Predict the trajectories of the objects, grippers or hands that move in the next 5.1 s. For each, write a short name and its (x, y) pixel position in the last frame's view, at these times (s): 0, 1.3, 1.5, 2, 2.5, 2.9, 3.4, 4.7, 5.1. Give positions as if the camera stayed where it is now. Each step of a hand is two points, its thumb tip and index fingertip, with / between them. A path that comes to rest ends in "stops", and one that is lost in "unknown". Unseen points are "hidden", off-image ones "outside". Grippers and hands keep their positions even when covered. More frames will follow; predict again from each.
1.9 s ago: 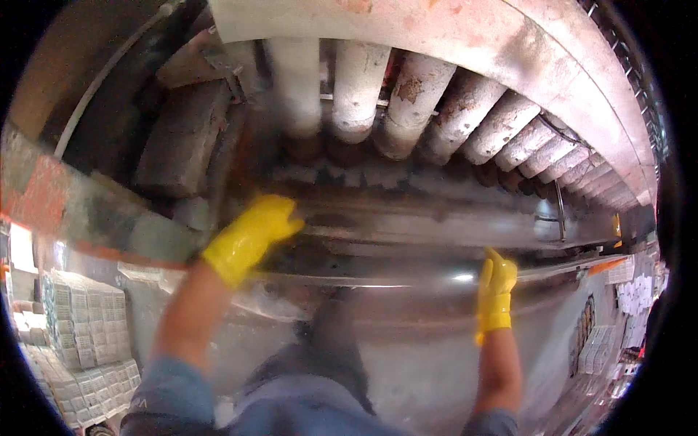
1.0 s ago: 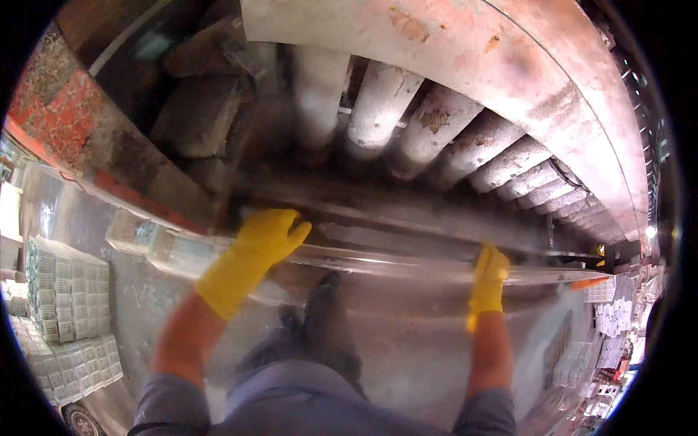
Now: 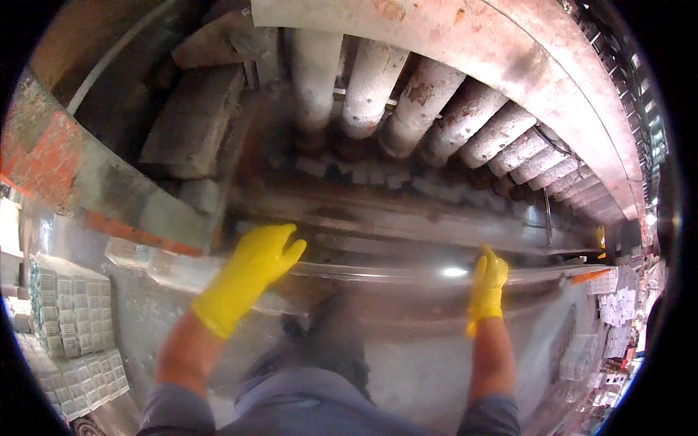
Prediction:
left hand: (301, 244)/(291, 225) (230, 249)/(218, 240) (224, 245)/(212, 236) (327, 236)/(329, 217) (490, 245)/(492, 226) (482, 248)/(487, 226) (491, 266)/(493, 246) (404, 214)/(375, 206) (407, 230)/(382, 224)
right hand: (480, 256)/(483, 244) (512, 279)/(512, 277) (505, 273)/(506, 272) (510, 280)/(514, 272) (525, 286)/(530, 281) (526, 283)/(532, 277) (528, 287)/(531, 280) (511, 250)/(507, 239) (501, 256)/(497, 243)

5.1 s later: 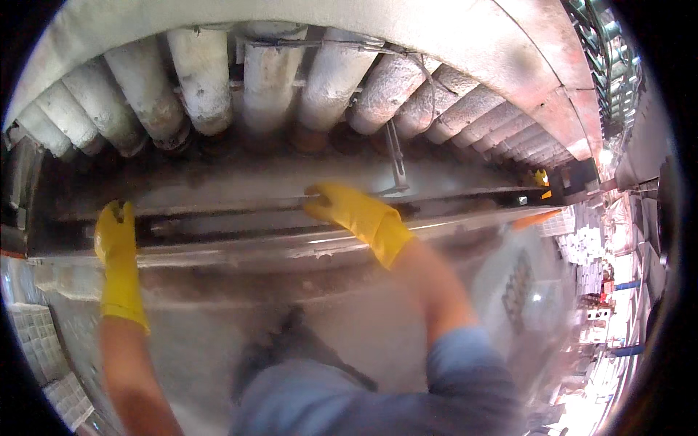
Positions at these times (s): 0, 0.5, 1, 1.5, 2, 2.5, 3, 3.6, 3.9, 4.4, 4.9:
left hand: (127, 203)/(113, 203) (128, 234)/(116, 233) (131, 262)/(119, 257) (136, 293)/(124, 285) (142, 319)/(130, 312) (140, 338)/(128, 332) (118, 344)/(111, 337) (114, 302)/(100, 289) (144, 301)/(128, 280) (53, 273)/(49, 270) (46, 238)/(43, 240)
right hand: (306, 210)/(311, 192) (334, 186)/(343, 174) (334, 175)/(349, 172) (336, 179)/(354, 177) (337, 193)/(349, 188) (376, 203)/(377, 202) (372, 219)/(374, 206) (284, 296)/(297, 277) (332, 264)/(337, 252) (336, 240)/(350, 230) (332, 203)/(348, 198)

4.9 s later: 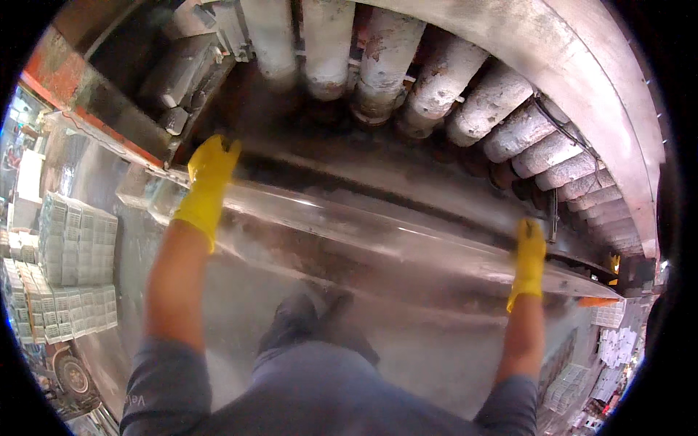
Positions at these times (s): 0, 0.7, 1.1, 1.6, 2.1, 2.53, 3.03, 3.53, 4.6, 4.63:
left hand: (237, 143)/(221, 142) (248, 137)/(234, 130) (234, 147)/(220, 141) (223, 158)/(210, 151) (219, 174)/(206, 166) (218, 186)/(205, 178) (216, 198)/(203, 191) (214, 204)/(203, 197) (223, 169)/(209, 164) (222, 169)/(208, 163)
right hand: (522, 222)/(526, 222) (494, 195)/(499, 196) (495, 214)/(496, 224) (482, 230)/(487, 234) (499, 250)/(503, 249) (499, 262)/(504, 265) (495, 274)/(502, 276) (492, 282)/(499, 283) (501, 249)/(512, 250) (501, 249)/(512, 250)

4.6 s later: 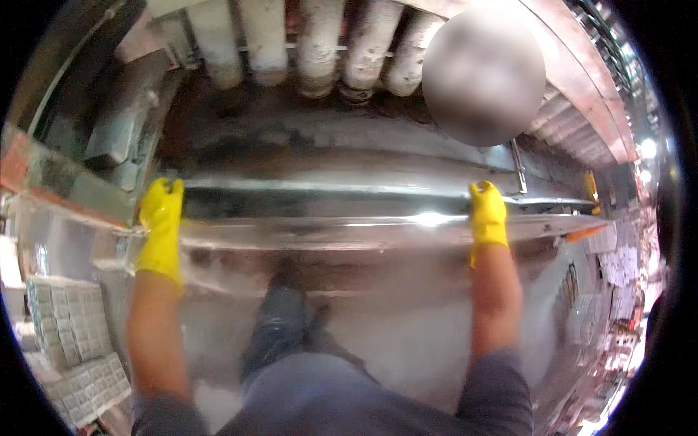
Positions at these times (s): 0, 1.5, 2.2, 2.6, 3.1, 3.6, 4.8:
left hand: (178, 182)/(163, 182) (182, 129)/(170, 136) (177, 156)/(164, 159) (178, 167)/(164, 168) (176, 183)/(161, 184) (176, 195)/(161, 197) (174, 198)/(161, 198)
right hand: (470, 185)/(481, 183) (463, 142)/(470, 143) (468, 163)/(474, 164) (469, 171)/(476, 173) (470, 187)/(478, 187) (474, 200)/(482, 199) (475, 202)/(483, 202)

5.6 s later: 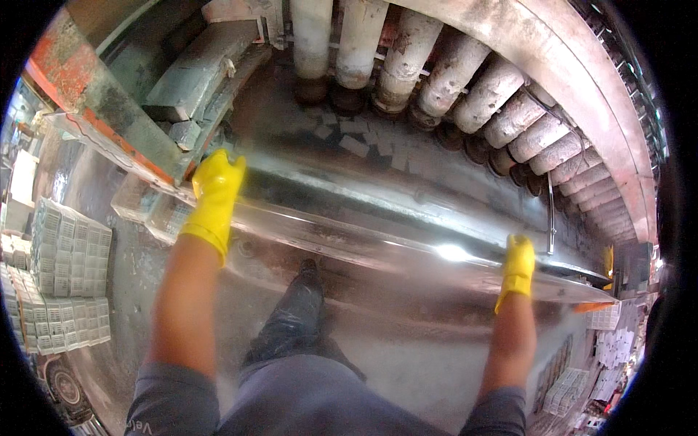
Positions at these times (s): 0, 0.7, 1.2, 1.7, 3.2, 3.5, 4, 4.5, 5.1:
left hand: (241, 157)/(226, 155) (253, 129)/(236, 129) (263, 118)/(244, 117) (263, 114)/(245, 114) (246, 152)/(229, 147) (242, 161)/(226, 158) (235, 171)/(221, 167) (233, 174)/(218, 171) (237, 158)/(221, 157)
right hand: (509, 235)/(516, 237) (511, 209)/(517, 212) (513, 199)/(519, 199) (512, 191)/(517, 194) (509, 230)/(516, 231) (507, 242)/(516, 242) (505, 254)/(514, 253) (504, 258)/(512, 259) (507, 240)/(515, 241)

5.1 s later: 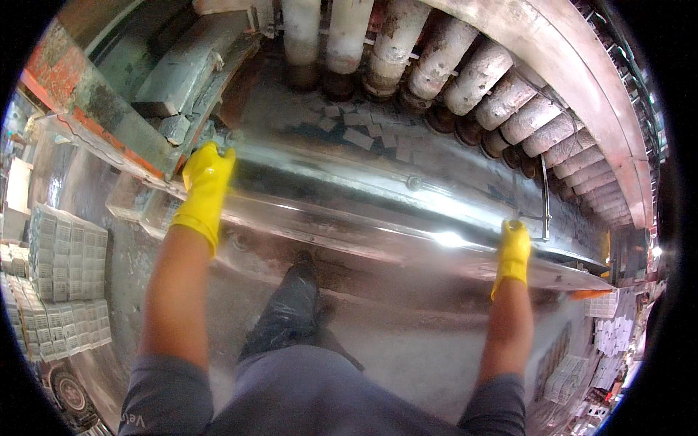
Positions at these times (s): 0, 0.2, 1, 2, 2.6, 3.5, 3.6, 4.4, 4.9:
left hand: (231, 149)/(215, 149) (233, 144)/(217, 143) (243, 128)/(227, 128) (257, 104)/(238, 106) (248, 121)/(229, 119) (234, 138)/(217, 135) (233, 139)/(217, 137) (252, 184)/(242, 160) (327, 164)/(332, 134)
right hand: (504, 221)/(512, 222) (504, 213)/(512, 215) (507, 196)/(513, 198) (506, 167)/(511, 171) (507, 184)/(512, 189) (504, 203)/(511, 204) (504, 205)/(512, 206) (483, 228)/(491, 224) (469, 259)/(472, 251)

